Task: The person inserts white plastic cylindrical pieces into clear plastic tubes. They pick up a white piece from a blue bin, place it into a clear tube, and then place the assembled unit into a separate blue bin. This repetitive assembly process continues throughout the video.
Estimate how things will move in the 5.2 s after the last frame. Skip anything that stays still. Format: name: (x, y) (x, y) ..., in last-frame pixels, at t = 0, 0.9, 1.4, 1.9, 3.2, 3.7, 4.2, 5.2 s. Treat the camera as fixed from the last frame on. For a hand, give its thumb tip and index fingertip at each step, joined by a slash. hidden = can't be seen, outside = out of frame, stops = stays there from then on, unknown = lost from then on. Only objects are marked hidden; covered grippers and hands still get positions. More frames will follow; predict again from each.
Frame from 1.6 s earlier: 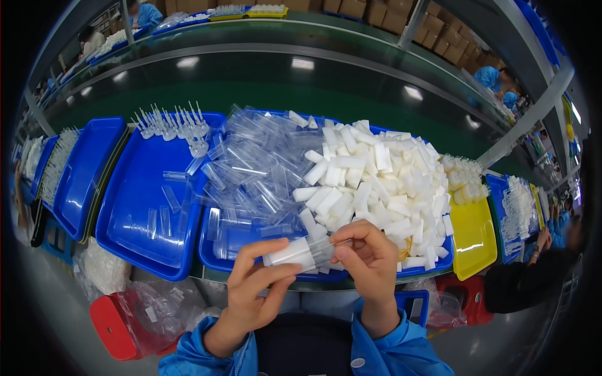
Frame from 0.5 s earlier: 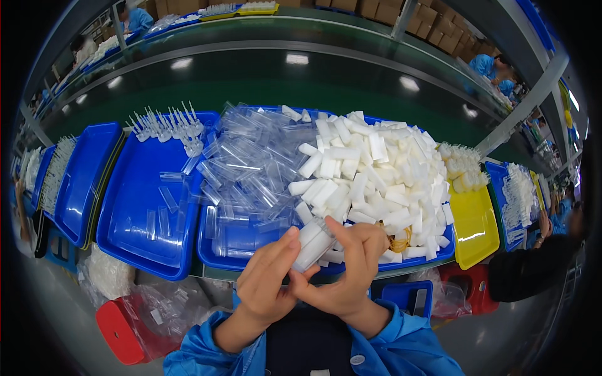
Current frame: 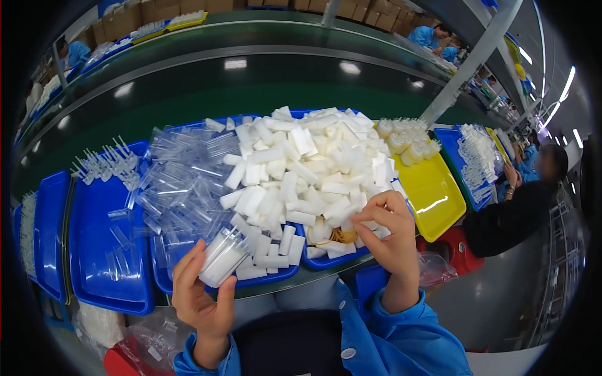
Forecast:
white pronged holder with sleeved white pieces: (224, 257) (234, 261) (259, 268) (245, 305) (410, 159) hidden hidden hidden
white pronged plastic holder: (131, 178) (131, 178) (131, 178) (131, 178) (131, 178) (129, 179) (78, 182) (256, 269)
yellow rubber band: hidden (353, 209) (261, 271) (274, 286) hidden hidden hidden hidden
white plastic piece: hidden hidden hidden hidden hidden hidden (346, 152) (308, 248)
left hand: (232, 275)/(198, 251) (240, 282)/(212, 251) (261, 286)/(243, 252) (227, 318)/(220, 283) (104, 211)/(99, 195) (132, 194)/(124, 182) (72, 202)/(63, 182) (249, 292)/(229, 258)
right hand: (358, 229)/(355, 219) (371, 192)/(368, 194) (273, 294)/(248, 233) (325, 285)/(296, 251) (406, 164)/(415, 152) (377, 151)/(381, 137) (343, 161)/(345, 141) (322, 250)/(323, 239)

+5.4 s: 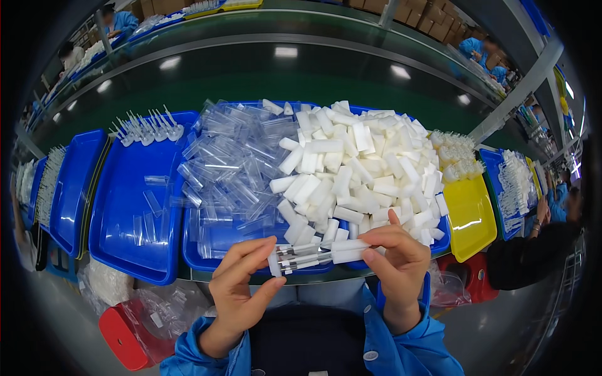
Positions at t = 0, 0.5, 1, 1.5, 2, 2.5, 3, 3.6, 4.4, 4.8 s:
white pronged plastic holder: (296, 258) (315, 266) (303, 263) (292, 260) (290, 258) (300, 261) (299, 261) (303, 266) (292, 259) (298, 260)
white plastic piece: (350, 251) (324, 266) (307, 266) (296, 267) (298, 264) (305, 270) (304, 269) (302, 271) hidden hidden
white plastic piece: hidden hidden hidden (366, 170) (349, 241) (339, 251) (339, 255) hidden hidden hidden
white plastic piece: hidden hidden hidden hidden hidden hidden hidden hidden (361, 222) (342, 248)
left hand: (284, 279)/(272, 243) (303, 285)/(295, 251) (291, 281)/(283, 252) (281, 278)/(266, 243) (283, 279)/(267, 242) (290, 284)/(277, 246) (290, 282)/(276, 242) (297, 284)/(288, 249) (282, 278)/(266, 245) (287, 281)/(271, 253)
right hand: (364, 254)/(365, 242) (338, 272)/(340, 256) (350, 244)/(354, 234) (377, 182)/(375, 167) (356, 251)/(357, 241) (352, 258)/(349, 244) (352, 264)/(347, 251) (326, 273)/(316, 269) (370, 223)/(365, 211) (352, 254)/(355, 238)

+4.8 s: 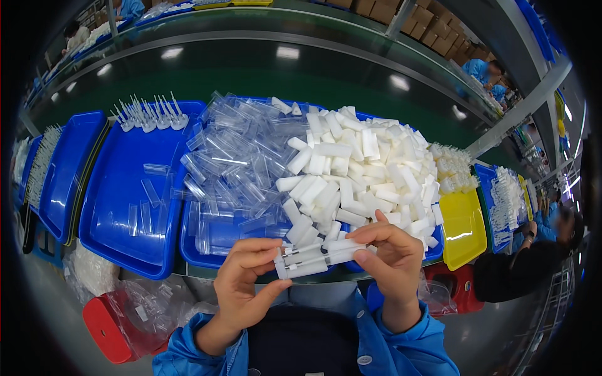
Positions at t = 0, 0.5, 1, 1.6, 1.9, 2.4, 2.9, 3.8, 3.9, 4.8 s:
white plastic piece: (346, 250) (311, 268) hidden hidden hidden hidden hidden hidden hidden hidden
white plastic piece: hidden hidden (346, 193) (353, 230) (347, 244) (340, 254) (339, 255) (336, 254) (335, 254) (332, 258)
left hand: (288, 281)/(275, 253) (301, 287)/(290, 259) (282, 277)/(271, 248) (283, 279)/(269, 242) (283, 284)/(268, 246) (291, 283)/(276, 248) (293, 281)/(279, 244) (290, 280)/(277, 245) (287, 278)/(273, 243) (289, 278)/(282, 248)
right hand: (355, 256)/(359, 241) (325, 275)/(325, 269) (344, 208)/(353, 178) (355, 235)/(366, 229) (357, 241)/(362, 235) (353, 252)/(354, 241) (357, 252)/(352, 245) (353, 251)/(347, 243) unknown

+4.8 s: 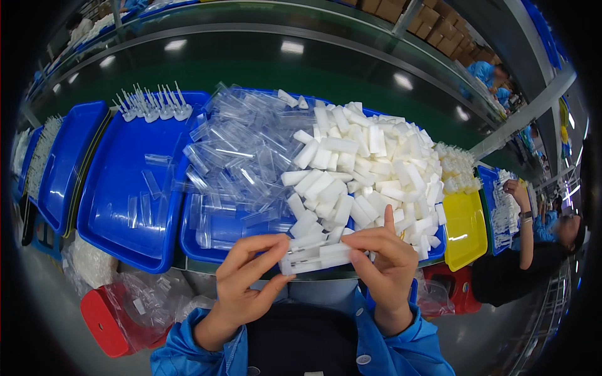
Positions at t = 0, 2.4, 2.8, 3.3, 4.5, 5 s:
white pronged plastic holder: (303, 257) (302, 252) (305, 251) (314, 259) (240, 238) (278, 244)
white plastic piece: (336, 255) (338, 250) (338, 248) (321, 256) hidden hidden
left hand: (291, 274)/(286, 243) (291, 274)/(284, 241) (296, 276)/(290, 245) (303, 283)/(300, 248) (239, 265)/(222, 228) (274, 270)/(264, 237)
right hand: (352, 253)/(349, 244) (353, 253)/(353, 246) (350, 252)/(350, 245) (338, 265)/(335, 257) (309, 206)/(301, 191) (356, 240)/(354, 218)

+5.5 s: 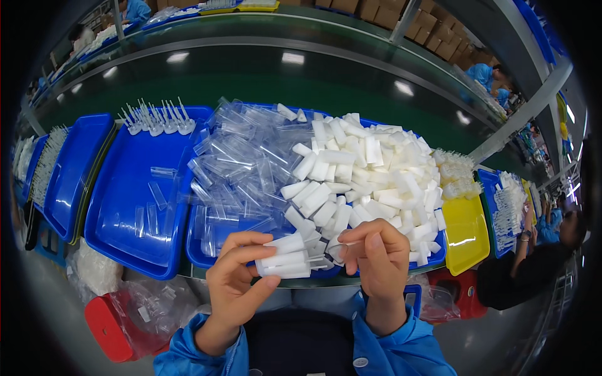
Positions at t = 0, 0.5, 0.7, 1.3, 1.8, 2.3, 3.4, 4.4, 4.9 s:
white pronged plastic holder: (284, 258) (285, 260) (281, 254) (281, 253) (280, 253) (282, 254) (295, 254) (168, 223) (182, 232)
clear plastic tube: (340, 247) (344, 255) (330, 250) (353, 247) (343, 244) (326, 255) hidden hidden hidden
left hand: (279, 279)/(274, 251) (280, 276)/(277, 253) (276, 274)/(274, 252) (274, 273)/(270, 247) (275, 272)/(273, 247) (277, 271)/(275, 246) (292, 277)/(278, 247) (155, 247)/(143, 218) (174, 254)/(164, 219)
right hand: (366, 239)/(348, 234) (368, 255)/(357, 231) (354, 252)/(343, 234) (376, 235)/(354, 231) (353, 249)/(353, 229) (343, 260)/(343, 240) (303, 270)/(338, 218) (221, 267)/(223, 254) (263, 247)/(261, 232)

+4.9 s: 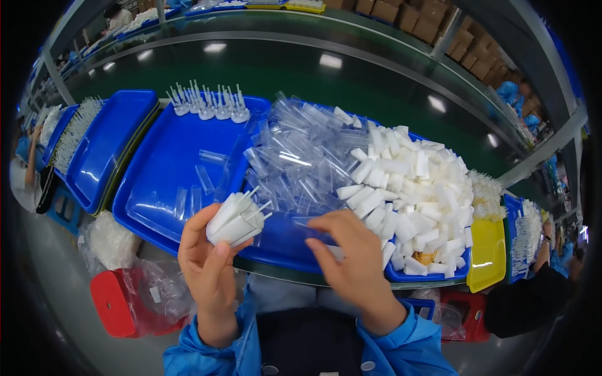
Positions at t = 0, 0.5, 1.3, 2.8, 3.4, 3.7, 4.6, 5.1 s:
white pronged plastic holder: (235, 220) (321, 254) (333, 258) (333, 251) (204, 219) (233, 229) (327, 259) (329, 259)
clear plastic tube: (309, 227) (387, 244) (375, 258) hidden hidden hidden hidden hidden
clear plastic tube: hidden hidden hidden hidden hidden hidden (386, 250) (373, 258)
left hand: (225, 242)/(216, 205) (319, 275)/(315, 240) (328, 279)/(328, 249) (334, 269)/(322, 238) (200, 238)/(182, 207) (226, 249)/(215, 217) (327, 280)/(326, 251) (325, 280)/(326, 252)
right hand: (314, 243)/(316, 229) (391, 253)/(393, 233) (391, 259)/(394, 246) (317, 270)/(353, 234) (262, 244)/(259, 229) (289, 242)/(291, 227) (397, 251)/(397, 238) (390, 258)/(389, 247)

